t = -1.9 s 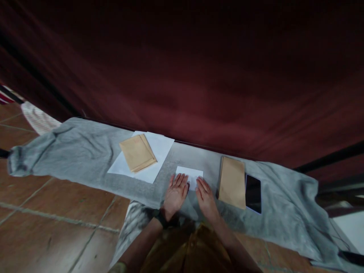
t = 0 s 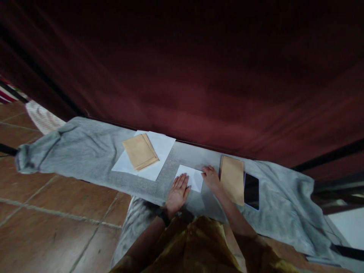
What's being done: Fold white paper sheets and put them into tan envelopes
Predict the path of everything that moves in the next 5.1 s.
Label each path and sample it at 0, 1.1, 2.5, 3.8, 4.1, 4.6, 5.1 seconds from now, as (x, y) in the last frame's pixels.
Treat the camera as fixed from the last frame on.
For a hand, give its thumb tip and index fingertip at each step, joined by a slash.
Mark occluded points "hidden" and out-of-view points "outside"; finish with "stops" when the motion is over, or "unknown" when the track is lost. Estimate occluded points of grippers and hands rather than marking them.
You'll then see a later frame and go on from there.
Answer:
folded white paper sheet: (190, 178) (189, 181) (189, 181) (190, 180) (186, 185) (185, 181) (183, 180)
left hand: (189, 188)/(190, 177) (196, 189)/(199, 178) (203, 186)/(203, 175) (180, 189)/(186, 186) (180, 174)/(181, 175) (175, 171)/(179, 170) (194, 182)/(197, 173)
right hand: (204, 172)/(200, 170) (200, 185)/(197, 177) (203, 205)/(200, 193) (200, 193)/(198, 185) (202, 182)/(199, 185) (198, 177)/(196, 178) (196, 193)/(194, 183)

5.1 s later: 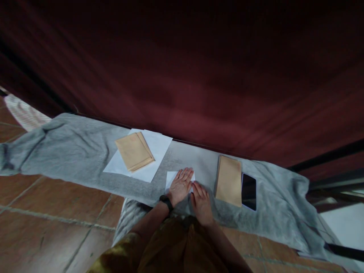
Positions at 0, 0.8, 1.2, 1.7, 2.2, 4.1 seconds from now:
tan envelope: (133, 151) (133, 151) (133, 151) (133, 151) (133, 151) (127, 169)
left hand: (191, 183)/(194, 174) (188, 210)/(192, 195) (181, 192)/(178, 178) (183, 192)/(184, 180) (183, 192)/(184, 180) (145, 174)/(139, 176)
right hand: (194, 194)/(191, 185) (191, 192)/(189, 181) (186, 188)/(188, 176) (186, 188)/(189, 176) (189, 200)/(193, 185) (190, 201)/(191, 188)

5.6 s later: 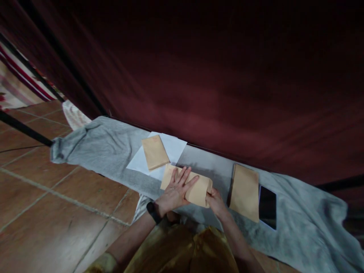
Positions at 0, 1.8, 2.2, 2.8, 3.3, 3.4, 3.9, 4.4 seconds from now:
folded white paper sheet: (193, 182) (193, 182) (193, 182) (190, 188) (187, 189) (187, 189) (191, 190) (201, 186)
tan envelope: (187, 186) (192, 195) (177, 193) (170, 177) (172, 177) (172, 178) (167, 176) (165, 186)
left hand: (192, 203)/(197, 177) (180, 208)/(190, 183) (179, 205)/(188, 184) (174, 190)/(181, 167) (174, 189)/(182, 167) (173, 189)/(182, 168) (170, 189)/(175, 164) (167, 199)/(171, 174)

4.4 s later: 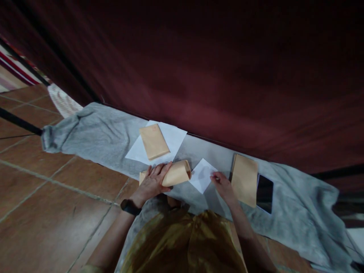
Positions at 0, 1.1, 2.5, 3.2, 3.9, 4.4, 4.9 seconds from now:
folded white paper sheet: (203, 176) (205, 167) hidden hidden hidden hidden hidden
tan envelope: (166, 175) (166, 177) (179, 177) (183, 176) (188, 170) (193, 165) (195, 165)
left hand: (168, 188)/(171, 164) (171, 193)/(172, 167) (180, 191)/(186, 166) (184, 187)/(187, 167) (194, 183)/(189, 180) (196, 181)/(192, 174) (198, 188)/(189, 172)
right hand: (211, 177)/(210, 177) (217, 171)/(220, 173) (200, 179)/(197, 179) unknown

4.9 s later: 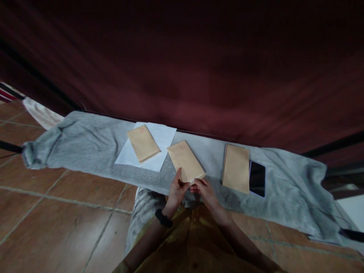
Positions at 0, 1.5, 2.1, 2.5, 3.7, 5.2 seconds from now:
left hand: (191, 183)/(181, 169) (193, 167)/(193, 157) (194, 185)/(197, 172) (195, 185)/(197, 175) (185, 157)/(182, 147) (187, 188)/(187, 173)
right hand: (195, 179)/(191, 182) (193, 184)/(188, 175) (199, 180)/(194, 175) (184, 166)/(179, 160) (186, 175)/(184, 162) (185, 163)/(183, 155)

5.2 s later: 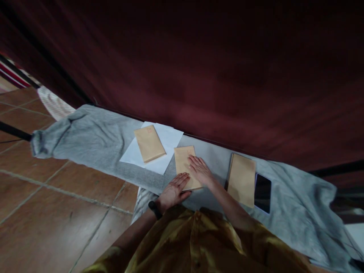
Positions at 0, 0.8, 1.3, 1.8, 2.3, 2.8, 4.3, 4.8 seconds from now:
left hand: (190, 195)/(191, 179) (187, 190)/(193, 181) (192, 192)/(192, 178) (197, 162)/(194, 152) (196, 171)/(195, 161) (185, 187)/(182, 175) unknown
right hand: (190, 168)/(188, 160) (193, 200)/(190, 187) (192, 202)/(192, 188) (193, 201)/(189, 187) (191, 201)/(190, 187) (192, 200)/(191, 186) (201, 190)/(195, 188) (195, 198)/(194, 184)

